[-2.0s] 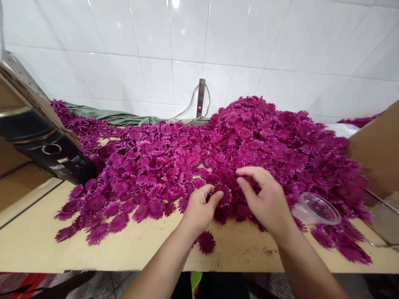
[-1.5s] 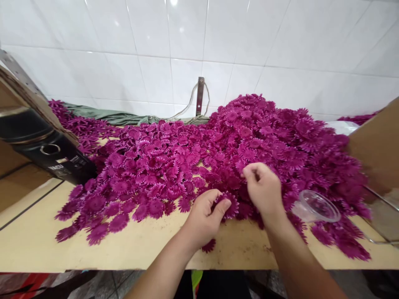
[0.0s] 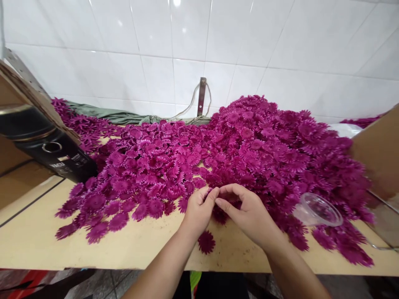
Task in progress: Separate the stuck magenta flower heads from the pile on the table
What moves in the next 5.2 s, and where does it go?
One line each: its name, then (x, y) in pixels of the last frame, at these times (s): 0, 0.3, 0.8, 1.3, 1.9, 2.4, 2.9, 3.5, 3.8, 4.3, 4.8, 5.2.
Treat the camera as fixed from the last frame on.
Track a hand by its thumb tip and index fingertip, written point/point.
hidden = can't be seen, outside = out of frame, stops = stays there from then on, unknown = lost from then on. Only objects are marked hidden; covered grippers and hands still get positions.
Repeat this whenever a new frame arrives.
stack of magenta flower heads: (219, 194) (220, 194) (217, 193) (218, 194) (214, 189) (213, 194) (210, 195) (211, 192) (203, 188) (212, 191) (218, 194) (216, 189)
left hand: (221, 188)/(212, 202) (223, 197)/(217, 205) (223, 190)/(211, 203) (220, 195)/(214, 206) (219, 195)/(223, 191) (222, 194)/(220, 191) (213, 194)/(212, 188) (219, 190)/(218, 185) (208, 183)/(214, 180) (217, 190)/(220, 186) (226, 195)/(228, 188) (211, 178)/(213, 182)
right hand: (218, 199)/(215, 196) (226, 187)/(223, 191) (223, 193)/(219, 192) (219, 191)/(222, 197) (235, 182)/(236, 182) (218, 194)/(221, 198) (237, 181)/(240, 178) (214, 199)/(211, 193) (224, 189)/(225, 193) (219, 190)/(224, 187) (223, 184)/(228, 187) (216, 202)/(221, 192)

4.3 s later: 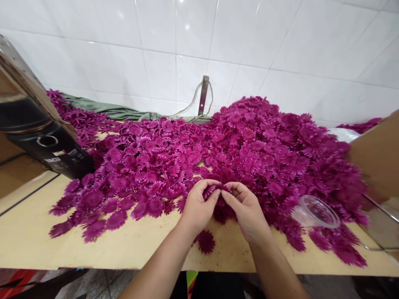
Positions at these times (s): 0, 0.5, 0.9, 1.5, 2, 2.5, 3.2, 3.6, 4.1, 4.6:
stack of magenta flower heads: (213, 191) (219, 194) (218, 189) (228, 191) (237, 205) (229, 187) (227, 193) (211, 170) hidden hidden
left hand: (219, 191)/(221, 186) (228, 195)/(230, 189) (213, 179)/(215, 182) (234, 188)/(235, 186) (207, 167)/(205, 171) (225, 180)/(226, 186) (230, 188)/(231, 192) (214, 168)/(208, 174) (223, 179)/(223, 179) (229, 188)/(232, 189)
right hand: (221, 191)/(225, 188) (225, 185)/(229, 188) (218, 203)/(223, 193) (238, 189)/(241, 189) (231, 204)/(232, 193) (231, 188)/(228, 176) (236, 185)/(238, 202) (255, 168)/(259, 182) (224, 183)/(222, 186) (231, 180)/(232, 196)

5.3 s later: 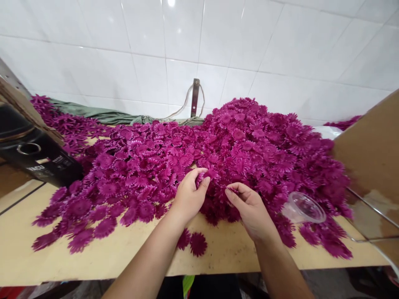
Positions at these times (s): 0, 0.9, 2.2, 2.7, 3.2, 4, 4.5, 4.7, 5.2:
stack of magenta flower heads: hidden hidden (218, 189) (218, 193) (218, 191) (220, 190) (219, 194) (220, 195) (208, 192)
left hand: (207, 179)/(209, 172) (209, 173)/(210, 172) (217, 184)/(210, 197) (223, 185)/(212, 200) (223, 182)/(212, 197) (227, 195)/(225, 201) (228, 192)/(213, 201) (227, 189)/(212, 203) (216, 186)/(204, 203)
right hand: (224, 189)/(225, 193) (237, 177)/(242, 173) (226, 183)/(226, 187) (250, 165)/(250, 166) (217, 198)/(216, 194) (233, 182)/(228, 177) (224, 194)/(224, 185) (218, 199)/(218, 200) (259, 170)/(262, 171)

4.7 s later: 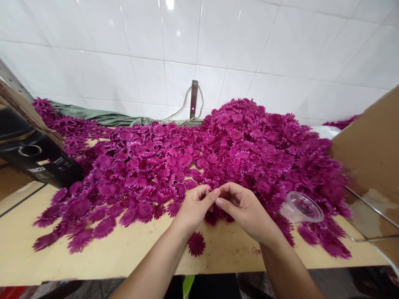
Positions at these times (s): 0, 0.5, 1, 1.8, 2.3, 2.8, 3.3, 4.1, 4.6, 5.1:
stack of magenta flower heads: (217, 194) (205, 191) (219, 191) (226, 192) (222, 190) (223, 194) hidden hidden hidden hidden
left hand: (223, 189)/(209, 203) (213, 186)/(202, 202) (221, 192)/(215, 201) (225, 188)/(223, 189) (225, 185)/(215, 196) (237, 192)/(228, 202) (188, 178)/(192, 173) (183, 168)/(184, 170) (155, 152)/(156, 150) (219, 169)/(226, 156)
right hand: (216, 199)/(215, 200) (255, 170)/(259, 171) (237, 177)/(237, 183) (229, 194)/(232, 183) (224, 192)/(226, 185) (271, 162)/(272, 161) (229, 182)/(224, 182) (206, 167)/(204, 166) (238, 148)/(240, 154) (239, 156)/(235, 162)

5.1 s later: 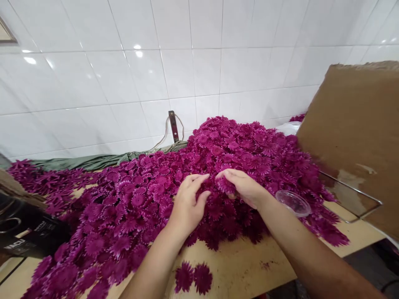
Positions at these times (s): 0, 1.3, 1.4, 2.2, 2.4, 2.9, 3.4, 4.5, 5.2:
stack of magenta flower heads: (224, 184) (201, 189) (199, 192) (205, 195) (212, 201) (216, 215) (211, 220) (210, 230) (206, 212)
left hand: (205, 190)/(208, 176) (204, 192)/(203, 189) (202, 191)/(200, 188) (209, 192)/(205, 198) (216, 198)/(212, 196) (211, 208)/(212, 206) (209, 208)/(209, 207) (211, 227)/(217, 226) (212, 209)/(209, 211)
right hand: (220, 173)/(218, 179) (205, 186)/(206, 187) (216, 181)/(216, 183) (289, 209)/(288, 213) (293, 202)/(288, 206) (218, 217)/(215, 218) (210, 218)/(214, 223) (295, 188)/(289, 191) (210, 199)/(213, 214)

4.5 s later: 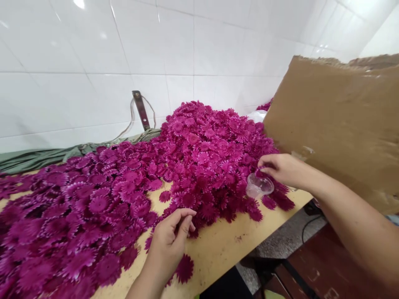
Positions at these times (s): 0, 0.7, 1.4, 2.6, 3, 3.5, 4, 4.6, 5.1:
stack of magenta flower heads: (190, 222) (184, 204) (185, 209) (185, 216) (173, 205) (176, 210) (170, 211) (171, 201) (169, 203)
left hand: (191, 218)/(196, 216) (191, 201)/(188, 203) (191, 209)/(187, 207) (187, 209)/(181, 217) (173, 197)/(173, 213) (178, 205)/(172, 215) (172, 203)/(173, 215) (175, 205)/(169, 218) (175, 204)/(175, 207)
right hand: (263, 170)/(259, 173) (188, 190)/(192, 204) (190, 196)/(188, 204) (209, 157)/(204, 158) (175, 208)/(176, 208) (196, 160)/(195, 162) (174, 213)/(173, 210) (182, 180)/(180, 188) (175, 195)/(173, 187)

